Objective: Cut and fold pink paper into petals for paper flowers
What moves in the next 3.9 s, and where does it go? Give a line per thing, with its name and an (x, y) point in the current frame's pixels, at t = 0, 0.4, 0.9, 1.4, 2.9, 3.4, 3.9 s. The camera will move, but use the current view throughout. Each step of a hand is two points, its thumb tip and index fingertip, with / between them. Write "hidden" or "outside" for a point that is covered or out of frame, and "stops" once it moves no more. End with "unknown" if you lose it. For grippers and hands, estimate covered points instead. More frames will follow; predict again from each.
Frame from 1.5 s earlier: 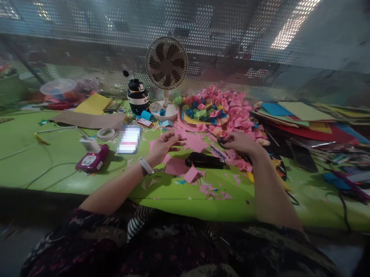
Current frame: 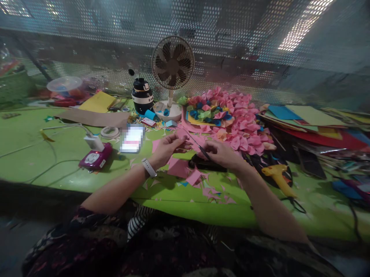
dark-handled scissors: (200, 148) (200, 148) (201, 148) (201, 149) (216, 148) stops
left hand: (189, 137)/(185, 140) (186, 135)/(184, 139) (187, 136)/(185, 140) (187, 135)/(184, 139) (182, 131)/(180, 138) (183, 136)/(184, 135) (185, 139)/(180, 122)
right hand: (195, 154)/(204, 155) (195, 153)/(205, 155) (196, 153)/(206, 155) (195, 153)/(205, 156) (203, 142)/(212, 146) (216, 145)/(220, 145) (215, 147)/(219, 149)

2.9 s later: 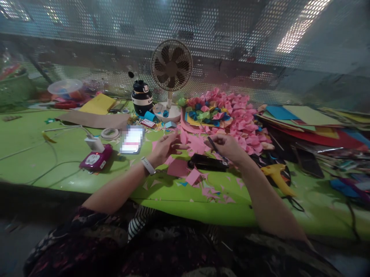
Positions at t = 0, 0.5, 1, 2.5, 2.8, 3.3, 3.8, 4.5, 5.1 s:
small pink paper piece: (156, 145) (156, 145) (156, 145) (156, 145) (158, 151) (161, 157) (173, 143) (178, 141) (177, 137)
left hand: (181, 131)/(180, 139) (182, 136)/(183, 136) (184, 140)/(179, 123) (165, 133)/(162, 127) (165, 152)/(166, 145) (166, 160)/(166, 157) (179, 145)/(177, 139) unknown
right hand: (202, 143)/(210, 146) (215, 145)/(219, 146) (214, 147)/(218, 149) (192, 147)/(196, 151) (187, 148)/(192, 151) (187, 146)/(190, 148) (178, 145)/(179, 147) (182, 136)/(187, 142) (217, 146)/(220, 146)

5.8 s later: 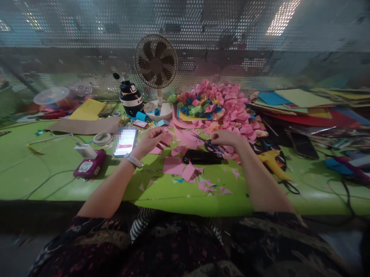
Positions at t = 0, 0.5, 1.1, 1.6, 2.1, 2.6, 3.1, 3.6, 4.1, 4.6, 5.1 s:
dark-handled scissors: (206, 142) (206, 142) (212, 142) (195, 135) (192, 139) (192, 140) (192, 138) (191, 138) (191, 139) stops
small pink paper piece: (166, 138) (169, 139) (166, 134) (163, 130) (164, 132) (166, 134) (168, 135) (168, 135) (168, 136) (170, 139) (169, 140)
left hand: (171, 133)/(170, 135) (174, 137)/(172, 139) (171, 133)/(169, 137) (166, 129)/(165, 133) (167, 131)/(167, 135) (170, 136)/(169, 139) (170, 138)/(171, 141) (170, 137)/(169, 141) (170, 138)/(170, 142) (173, 142)/(173, 145) (174, 143)/(174, 146)
right hand: (214, 143)/(217, 144) (212, 142)/(213, 142) (212, 128)/(209, 128) (198, 141)/(197, 143) (193, 141)/(194, 148) (194, 142)/(195, 149) (193, 141)/(194, 147) (191, 139)/(194, 145) stops

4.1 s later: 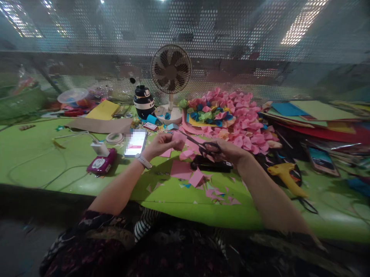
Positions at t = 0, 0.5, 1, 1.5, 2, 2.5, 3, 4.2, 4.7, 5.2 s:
dark-handled scissors: (201, 145) (200, 147) (199, 146) (221, 144) (225, 150) hidden hidden (227, 150) stops
small pink paper piece: (179, 140) (181, 144) (180, 144) (169, 145) (174, 133) (183, 137) (190, 142) stops
left hand: (181, 142)/(180, 146) (184, 146)/(182, 149) (184, 147)/(183, 150) (173, 144)/(166, 146) (178, 133)/(177, 133) (184, 137)/(180, 139) (187, 142)/(187, 143) (190, 145)/(192, 143) (192, 149)/(192, 142) (192, 148)/(189, 135)
right hand: (203, 147)/(204, 154) (202, 150)/(202, 153) (201, 147)/(203, 153) (219, 143)/(224, 146) (227, 149)/(229, 150) (205, 139)/(201, 128) (194, 147)/(186, 145) (193, 143)/(194, 144) (192, 142)/(197, 145) (189, 145)/(197, 152)

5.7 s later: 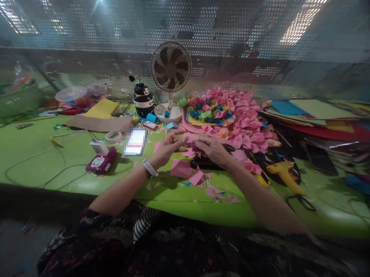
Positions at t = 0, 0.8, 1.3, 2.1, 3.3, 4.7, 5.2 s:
left hand: (189, 140)/(186, 135) (187, 138)/(184, 144) (190, 144)/(186, 147) (191, 146)/(191, 135) (190, 147)/(189, 135) (195, 145)/(190, 151) (190, 141)/(187, 144)
right hand: (192, 142)/(197, 152) (191, 145)/(192, 152) (191, 150)/(188, 149) (192, 141)/(194, 144) (192, 143)/(195, 145) (190, 141)/(196, 151) (230, 149)/(231, 147)

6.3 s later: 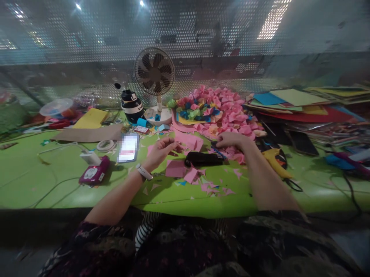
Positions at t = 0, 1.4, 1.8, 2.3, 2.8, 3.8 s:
dark-handled scissors: (216, 146) (189, 137) (185, 139) (184, 143) stops
small pink paper piece: (178, 142) (180, 143) (172, 133) stops
left hand: (180, 142)/(178, 145) (182, 143)/(182, 146) (173, 134)/(171, 138) stops
right hand: (218, 147)/(222, 146) (181, 144)/(188, 128) (180, 151)/(184, 141) (179, 155)/(183, 146) stops

